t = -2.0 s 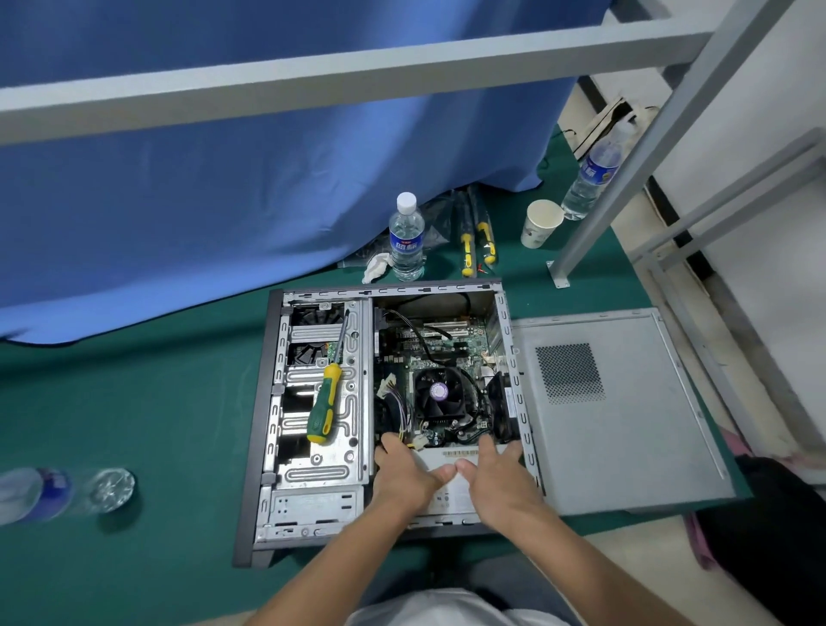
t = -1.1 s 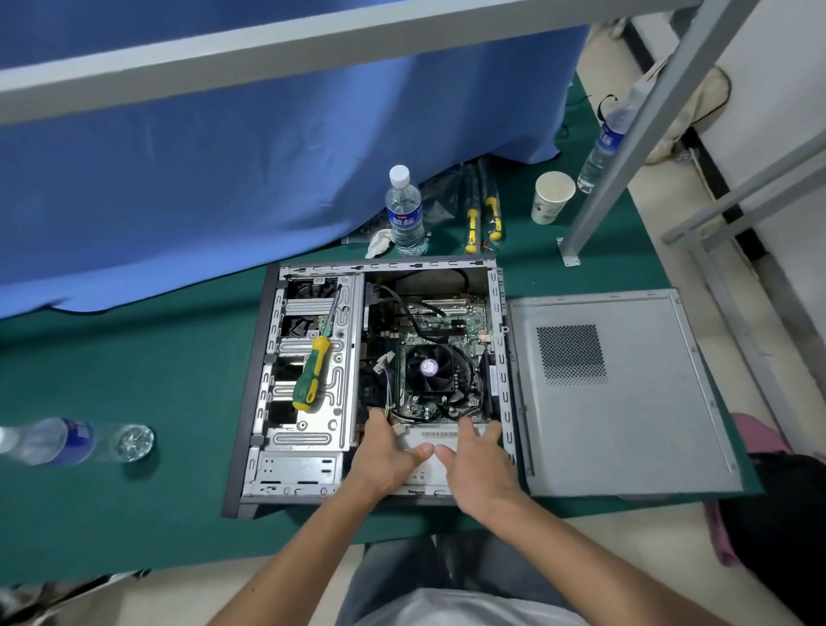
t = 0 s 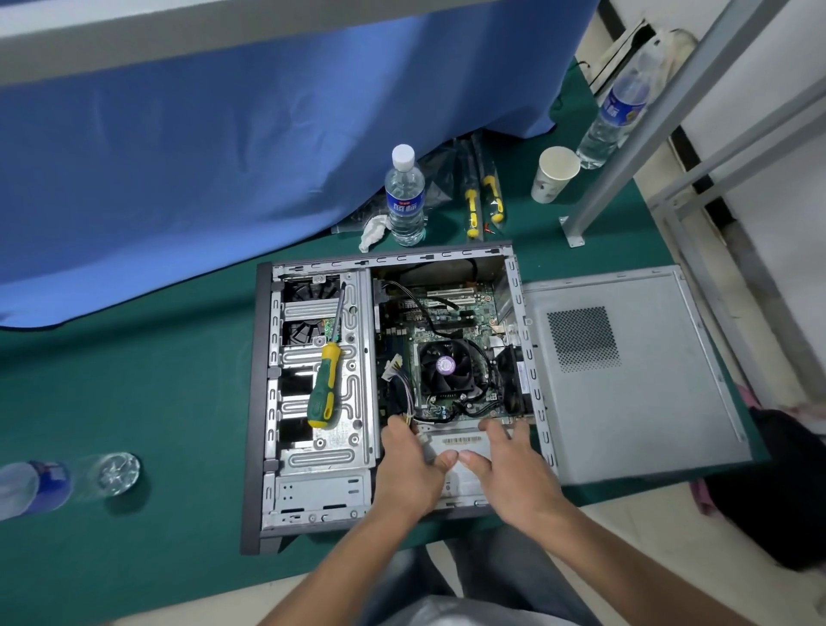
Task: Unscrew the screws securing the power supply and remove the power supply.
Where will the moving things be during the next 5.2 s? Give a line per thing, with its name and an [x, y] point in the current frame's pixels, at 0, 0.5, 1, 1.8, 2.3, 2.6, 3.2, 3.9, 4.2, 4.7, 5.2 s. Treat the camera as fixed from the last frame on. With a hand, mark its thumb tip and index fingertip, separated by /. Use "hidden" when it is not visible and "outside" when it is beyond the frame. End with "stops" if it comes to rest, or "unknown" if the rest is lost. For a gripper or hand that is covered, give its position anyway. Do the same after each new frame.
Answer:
grey metal power supply unit: [458, 466] [457, 462] [459, 459] [468, 460] [469, 461] [455, 464] [454, 466] [454, 464] [453, 456] [450, 428] [448, 429]
left hand: [448, 446]/[418, 436] [450, 440]/[420, 429] [446, 436]/[416, 425] [455, 436]/[427, 427] [457, 436]/[427, 427] [444, 433]/[418, 430] [446, 435]/[423, 436] [443, 430]/[420, 431] [442, 420]/[421, 420] [440, 387]/[410, 383] [461, 439]/[417, 392]
right hand: [460, 445]/[481, 419] [457, 439]/[479, 426] [457, 433]/[477, 419] [468, 431]/[485, 421] [472, 428]/[489, 417] [459, 433]/[479, 420] [453, 436]/[475, 424] [451, 432]/[476, 418] [452, 425]/[477, 413] [444, 407]/[472, 372] [458, 470]/[455, 383]

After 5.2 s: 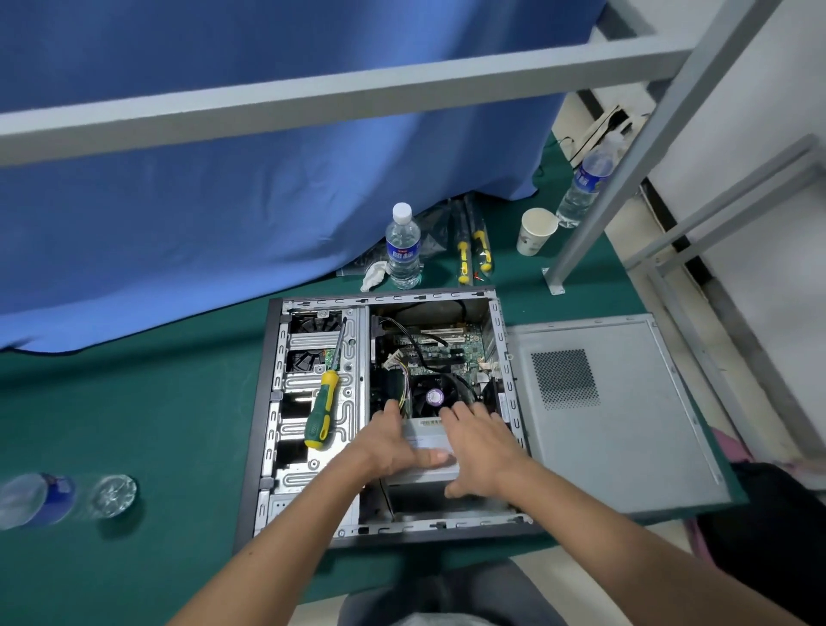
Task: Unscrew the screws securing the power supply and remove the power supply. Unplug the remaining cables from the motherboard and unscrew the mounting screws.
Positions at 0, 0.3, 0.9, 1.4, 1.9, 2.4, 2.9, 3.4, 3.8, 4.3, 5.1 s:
grey metal power supply unit: [434, 454] [439, 446] [544, 395] [614, 406] [651, 341] [691, 327] [595, 364] [627, 320] [590, 331] [572, 327] [571, 330]
left hand: [445, 463]/[407, 420] [434, 482]/[411, 414] [511, 400]/[500, 310] [557, 436]/[520, 322] [598, 382]/[545, 287] [646, 372]/[625, 225] [591, 420]/[581, 258] [529, 392]/[514, 302] [509, 382]/[499, 294] [503, 372]/[496, 298] [387, 398]/[383, 354]
right hand: [442, 494]/[442, 412] [452, 482]/[443, 385] [557, 427]/[577, 323] [620, 452]/[643, 345] [708, 396]/[723, 297] [661, 416]/[740, 207] [563, 412]/[570, 271] [639, 353]/[621, 256] [600, 358]/[562, 294] [574, 354]/[538, 295] [476, 388]/[500, 346]

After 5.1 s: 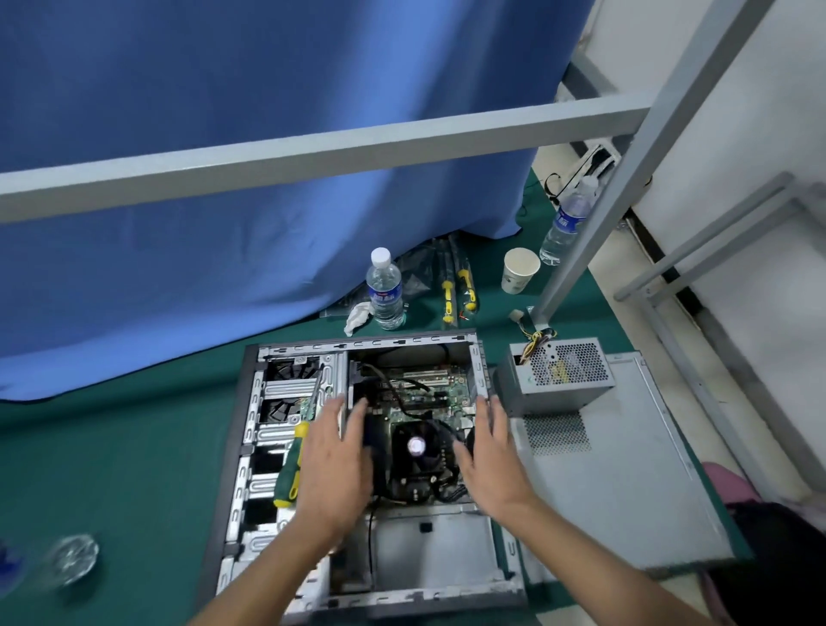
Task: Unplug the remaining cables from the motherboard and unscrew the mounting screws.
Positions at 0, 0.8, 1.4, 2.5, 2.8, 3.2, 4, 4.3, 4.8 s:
black drive power cable with white connector: [432, 422] [432, 422] [432, 422] [434, 421] [437, 418] [422, 410] [381, 371] stops
left hand: [362, 451]/[358, 404] [330, 438]/[338, 388] [341, 423]/[342, 388] [341, 420]/[344, 388] [343, 421]/[345, 388] [343, 421]/[345, 389] [341, 427]/[344, 391] [341, 430]/[344, 390] [342, 425]/[340, 385]
right hand: [456, 439]/[480, 393] [455, 442]/[481, 396] [458, 448]/[483, 401] [370, 503]/[356, 481] [411, 481]/[386, 447] [419, 424]/[402, 415] [361, 375]/[369, 360] [366, 375]/[364, 362] [364, 364]/[362, 358]

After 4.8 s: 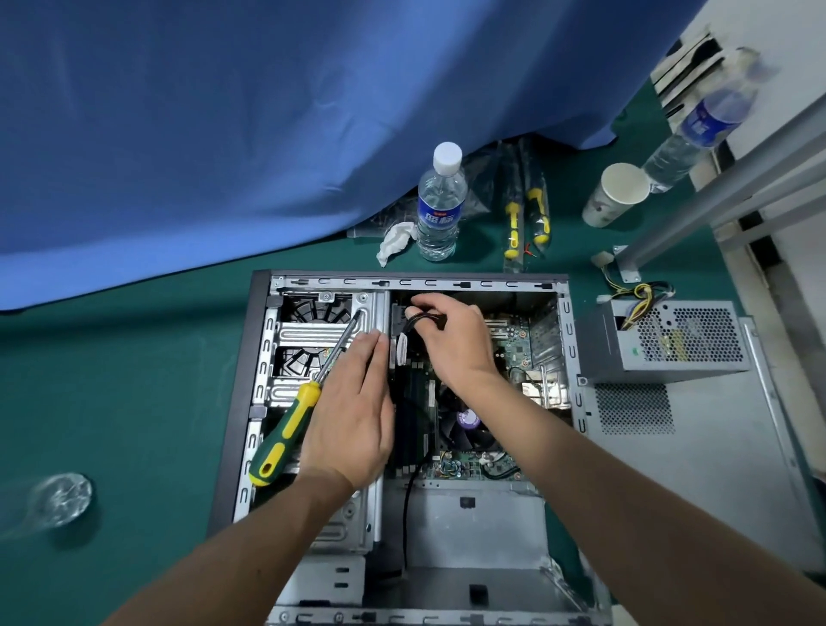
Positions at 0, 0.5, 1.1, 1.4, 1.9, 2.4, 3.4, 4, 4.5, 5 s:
black drive power cable with white connector: [426, 318] [417, 314] [414, 314] [422, 319] [460, 408] [462, 502] [495, 542] stops
right hand: [412, 310]/[408, 301] [393, 305]/[397, 308] [398, 303]/[395, 308] [420, 308]/[414, 308] [443, 430]/[462, 429] [436, 521]/[476, 501] [409, 411]/[399, 410] [395, 401]/[386, 393] [387, 398]/[376, 393] [376, 394]/[376, 391]

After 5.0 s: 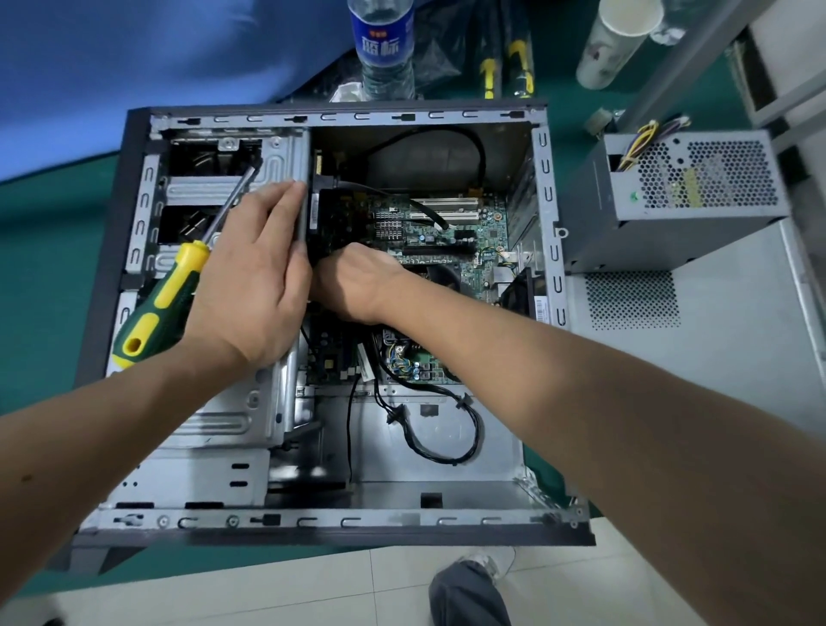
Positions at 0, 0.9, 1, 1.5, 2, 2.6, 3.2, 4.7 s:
black drive power cable with white connector: [458, 456] [458, 457] [458, 456] [457, 457] [459, 457] [459, 458] [458, 457] [434, 476]
right hand: [310, 281]/[317, 285] [309, 281]/[316, 285] [308, 280]/[318, 284] [305, 284]/[316, 285] [303, 280]/[316, 284] [303, 282]/[318, 290] [301, 286]/[321, 291] [442, 431]/[409, 385]

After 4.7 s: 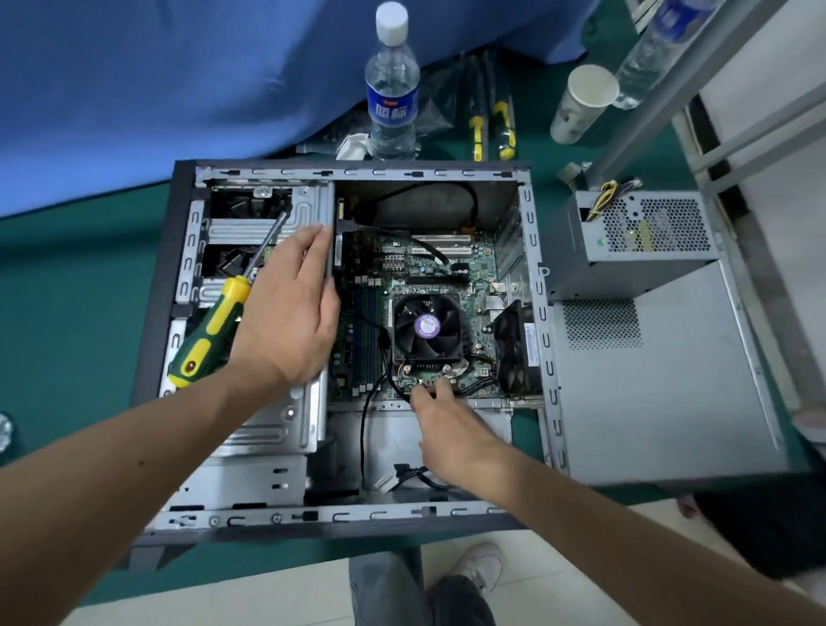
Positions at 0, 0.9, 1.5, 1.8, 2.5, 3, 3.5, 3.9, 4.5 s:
black drive power cable with white connector: [439, 480] [442, 460] [488, 280] [505, 332] [491, 321] [603, 228] [549, 114] [544, 163] [555, 173]
left hand: [329, 274]/[318, 227] [328, 280]/[320, 233] [350, 256]/[350, 223] [452, 307]/[470, 248] [412, 176]/[456, 245] [469, 166]/[463, 171] [325, 223]/[359, 135] [320, 228]/[360, 136] [298, 274]/[305, 192]
right hand: [445, 440]/[414, 400] [457, 429]/[445, 426] [495, 289]/[480, 295] [498, 264]/[472, 296] [411, 390]/[484, 351] [565, 191]/[566, 213] [541, 113]/[559, 101] [542, 111]/[540, 129] [485, 238]/[492, 191]

